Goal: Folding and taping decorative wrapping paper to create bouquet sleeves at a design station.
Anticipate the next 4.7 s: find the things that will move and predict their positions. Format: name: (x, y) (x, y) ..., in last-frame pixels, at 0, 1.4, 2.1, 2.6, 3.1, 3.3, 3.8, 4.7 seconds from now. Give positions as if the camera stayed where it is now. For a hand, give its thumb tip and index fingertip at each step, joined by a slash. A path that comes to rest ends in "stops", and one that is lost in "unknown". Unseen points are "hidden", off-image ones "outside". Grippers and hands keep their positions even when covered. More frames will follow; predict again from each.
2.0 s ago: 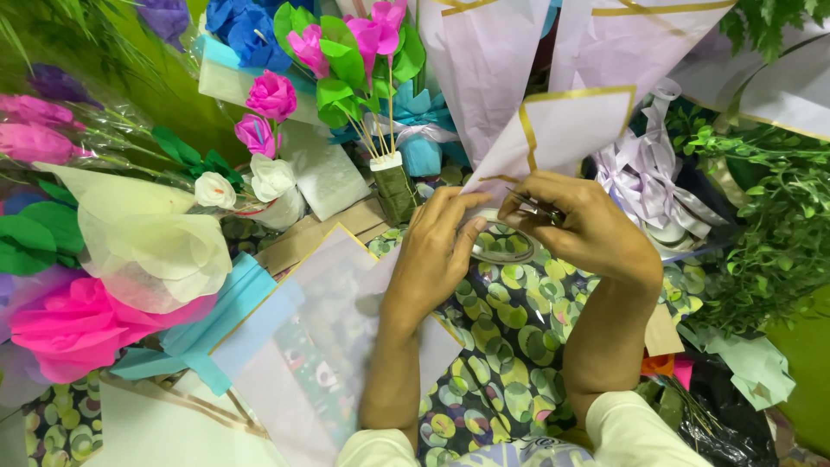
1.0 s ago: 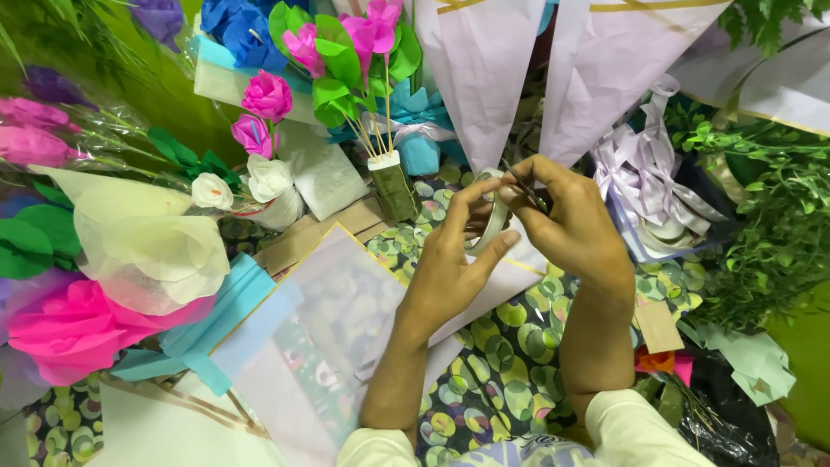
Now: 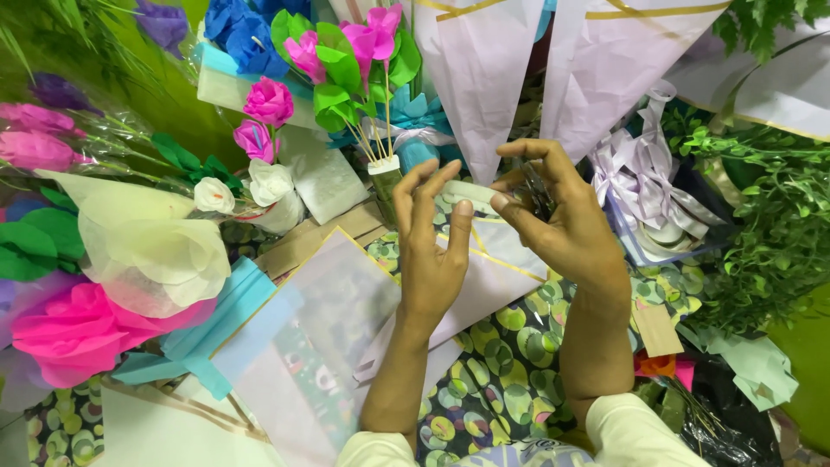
roll of clear tape: (473, 197) (454, 252) (458, 245) (450, 240) (454, 251) (463, 254) (455, 243) (461, 240)
small black snips: (538, 195) (542, 198) (519, 226) (546, 213) (537, 210) (520, 220) (519, 219) (495, 214)
left hand: (463, 204)/(457, 166) (459, 211)/(474, 191) (481, 229)/(500, 206) (460, 218)/(471, 189) (455, 208)/(476, 211) (462, 209)/(480, 220) (454, 213)/(469, 223) (447, 214)/(470, 204)
right hand: (495, 199)/(498, 150) (540, 172)/(509, 184) (487, 229)/(508, 249) (500, 238)/(501, 208) (490, 205)/(496, 201) (476, 216)/(480, 214) (471, 224)/(467, 218) (463, 199)/(469, 191)

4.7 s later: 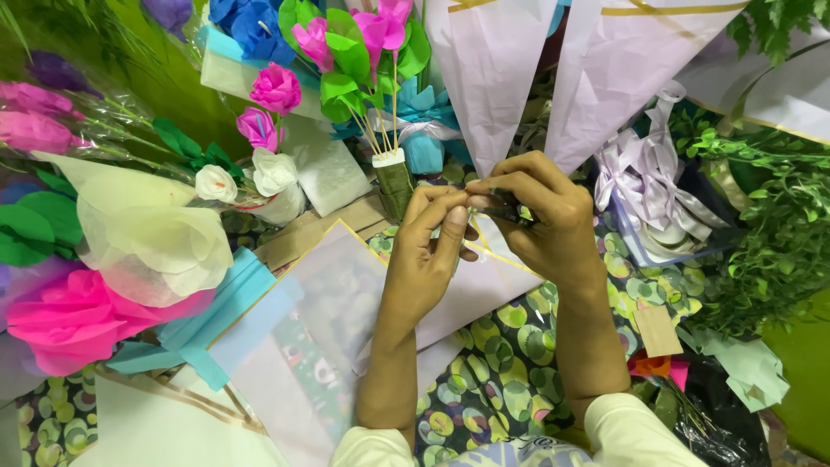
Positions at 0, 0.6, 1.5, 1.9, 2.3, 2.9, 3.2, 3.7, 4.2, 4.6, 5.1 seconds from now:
roll of clear tape: (469, 233) (454, 231) (451, 235) (449, 235) (448, 236) (462, 218) (466, 220) (492, 230) (495, 253) (496, 251) (488, 249)
small black snips: (506, 208) (716, 170) (792, 193) (805, 204) (819, 215) (714, 217) (658, 218) (565, 219) (542, 223) (559, 215) (571, 197)
left hand: (457, 207)/(480, 197) (459, 208)/(475, 190) (451, 207)/(463, 185) (451, 207)/(463, 185) (447, 207)/(463, 185) (459, 215)/(465, 174) (462, 220)/(468, 180) (496, 237)/(500, 190) (508, 248)/(484, 179) (505, 232)/(512, 206) (487, 221)/(499, 193)
right hand: (473, 192)/(479, 184) (668, 133)/(648, 151) (743, 138)/(735, 140) (777, 141)/(790, 121) (817, 149)/(770, 187) unknown

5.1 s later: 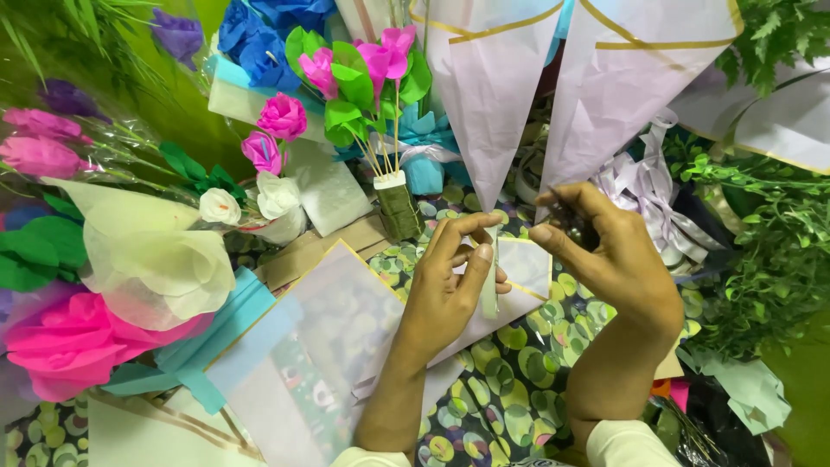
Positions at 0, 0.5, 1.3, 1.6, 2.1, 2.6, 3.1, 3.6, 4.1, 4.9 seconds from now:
lilac gold-edged paper cone: (493, 309) (493, 309) (493, 309) (493, 309) (493, 309) (493, 309) (470, 301) (520, 210) (515, 192) (518, 164)
roll of clear tape: (490, 272) (499, 282) (481, 266) (475, 261) (485, 236) (481, 228) (432, 216) (428, 222) (438, 209) (440, 203)
small black snips: (571, 223) (555, 251) (601, 209) (593, 240) (580, 286) stops
left hand: (489, 245)/(501, 218) (499, 252)/(522, 230) (480, 241)/(491, 200) (471, 238)/(479, 192) (486, 205)/(501, 169) (483, 195)/(500, 168) (434, 186)/(440, 155) (465, 236)/(452, 183) (471, 211)/(466, 202) (467, 217)/(466, 210)
right hand: (534, 231)/(539, 203) (520, 261)/(518, 261) (579, 212)/(568, 198) (597, 234)/(588, 216) (508, 181)/(498, 160) (508, 170)/(505, 166) (474, 265)/(492, 210) (525, 207)/(564, 107) (525, 188)/(596, 95) (478, 218)/(471, 213)

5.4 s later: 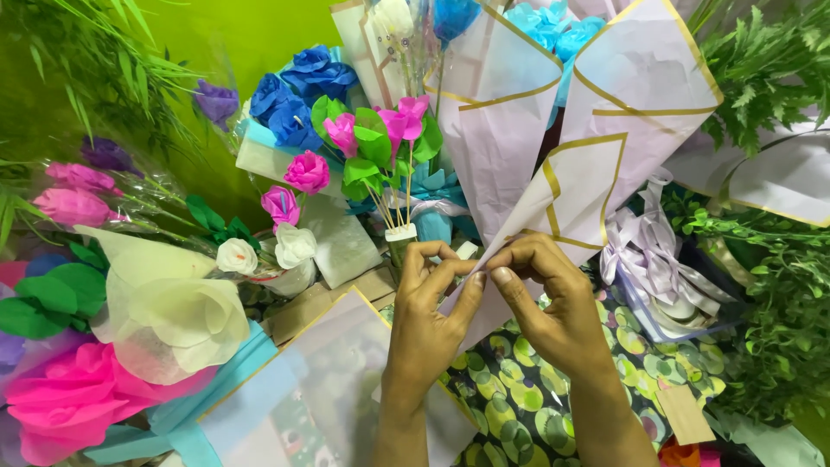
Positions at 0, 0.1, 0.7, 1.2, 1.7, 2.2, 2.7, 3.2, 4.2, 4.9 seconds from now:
lilac gold-edged paper cone: (545, 223) (544, 220) (531, 220) (523, 277) (520, 264) (514, 244) (574, 224) (576, 245) (597, 186) (592, 144)
roll of clear tape: (460, 263) (461, 263) (457, 269) (459, 277) (458, 279) (440, 273) (435, 279) (436, 283) hidden hidden
left hand: (479, 277)/(482, 269) (480, 277)/(483, 269) (475, 284)/(481, 275) (483, 294)/(482, 284) (478, 294)/(476, 283) (464, 281)/(462, 276) (466, 280)/(460, 258) (470, 281)/(471, 284) (442, 313)/(448, 289) (435, 275)/(447, 245)
right hand: (495, 271)/(489, 268) (493, 269)/(488, 266) (480, 276)/(498, 249) (494, 279)/(492, 258) (490, 283)/(487, 283) (529, 253)/(557, 213) (585, 234)/(591, 229) (568, 249)/(572, 232) (640, 166)/(637, 167) (597, 133)/(596, 144)

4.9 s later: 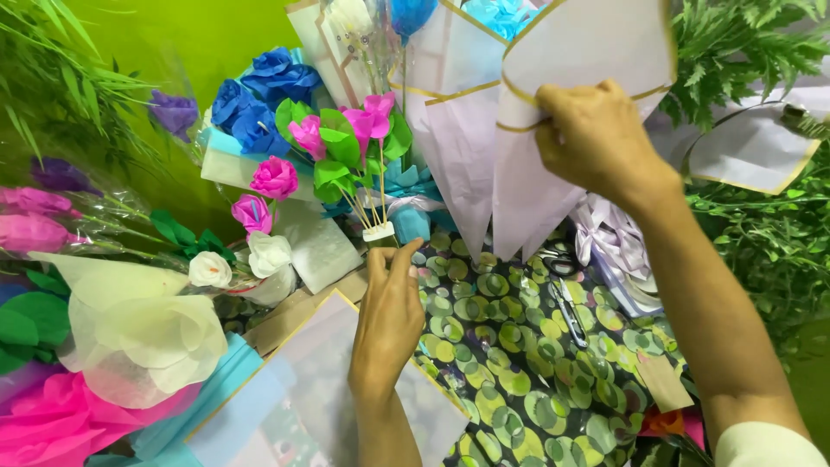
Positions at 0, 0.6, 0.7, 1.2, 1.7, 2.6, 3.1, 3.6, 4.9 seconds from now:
roll of clear tape: hidden (416, 248) (422, 244) (447, 241) (469, 293) (455, 281) (458, 285) (464, 275) (458, 288)
small black snips: (569, 313) (569, 313) (569, 313) hidden hidden (574, 277) (533, 248) (515, 266) hidden
left hand: (410, 271)/(421, 240) (415, 265)/(423, 224) (422, 260)/(426, 219) (455, 267)/(456, 223) (471, 277)/(477, 260) (458, 260)/(472, 240) (463, 265)/(475, 240) (474, 271)/(488, 247) (474, 280)/(492, 256)
right hand: (557, 119)/(557, 129) (567, 143)/(551, 97) (562, 159)/(547, 123) (464, 254)/(462, 249) (480, 248)/(478, 242) (566, 318)/(566, 297) (514, 260)/(496, 247) (490, 275)/(497, 284) (507, 275)/(498, 229)

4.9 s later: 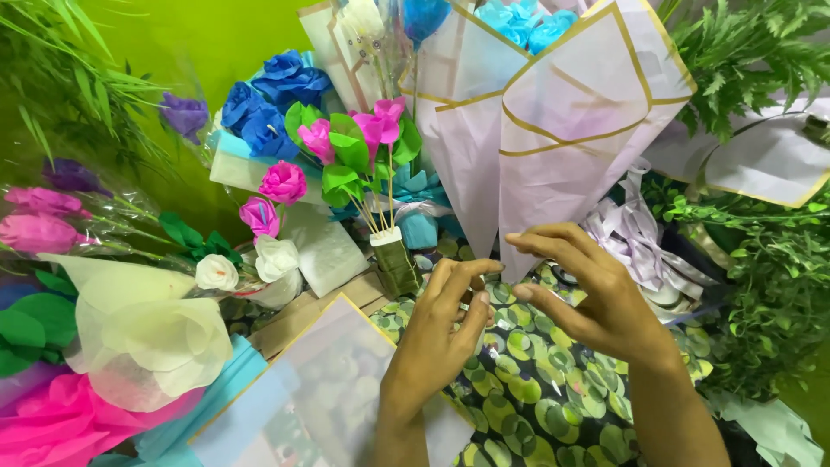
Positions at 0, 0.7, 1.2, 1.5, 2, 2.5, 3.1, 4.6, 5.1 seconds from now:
roll of clear tape: (472, 309) (473, 284) (480, 275) (462, 232) (552, 266) (588, 319) (638, 392) hidden hidden
flat lilac gold-edged paper sheet: (331, 398) (331, 398) (331, 398) (331, 398) (331, 398) (331, 398) (331, 398) (471, 293) (450, 300)
left hand: (485, 293)/(503, 269) (476, 284)/(474, 236) (481, 274)/(461, 226) (483, 274)/(448, 218) (535, 307)/(507, 237) (427, 254)/(428, 228) (355, 258)/(348, 237) (355, 240)/(327, 225) (410, 253)/(351, 220)
right hand: (518, 289)/(510, 241) (491, 289)/(519, 223) (493, 279)/(523, 245) (497, 273)/(530, 234) (554, 297)/(615, 235) (588, 353)/(625, 291) (446, 381)/(449, 305) (575, 189)/(637, 115) (537, 227)/(568, 141)

